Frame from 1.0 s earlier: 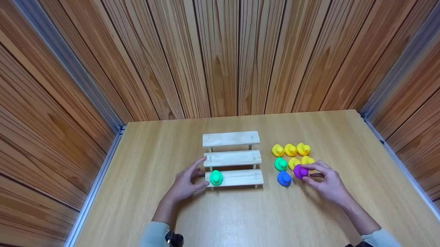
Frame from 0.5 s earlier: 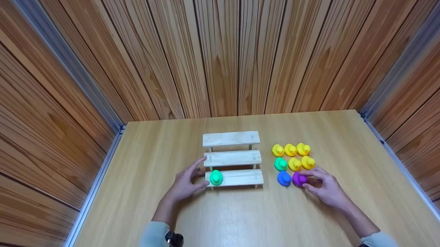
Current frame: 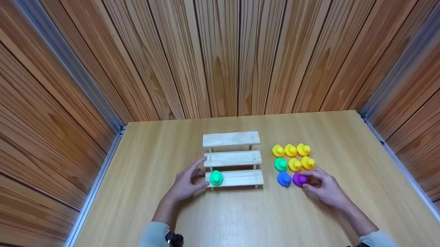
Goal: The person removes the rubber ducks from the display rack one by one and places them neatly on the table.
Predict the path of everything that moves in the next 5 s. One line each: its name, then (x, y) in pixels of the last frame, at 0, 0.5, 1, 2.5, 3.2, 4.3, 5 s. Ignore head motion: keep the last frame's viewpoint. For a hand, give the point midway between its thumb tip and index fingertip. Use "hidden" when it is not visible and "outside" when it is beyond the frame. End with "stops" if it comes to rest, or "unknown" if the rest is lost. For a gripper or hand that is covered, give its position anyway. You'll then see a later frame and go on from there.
right hand: (303, 181) (304, 176) (296, 172) (237, 173) (221, 176) (216, 180) (219, 180)

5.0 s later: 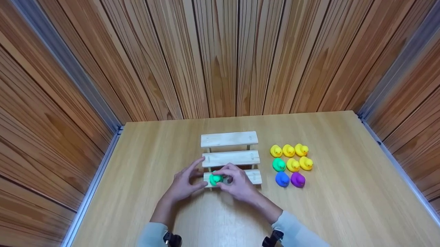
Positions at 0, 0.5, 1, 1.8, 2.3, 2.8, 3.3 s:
green rubber duck: (216, 179) (228, 175) (251, 171) (286, 169) (307, 169) (314, 174) (312, 179)
right hand: (217, 180) (230, 177) (254, 173) (291, 172) (313, 172) (320, 178) (317, 180)

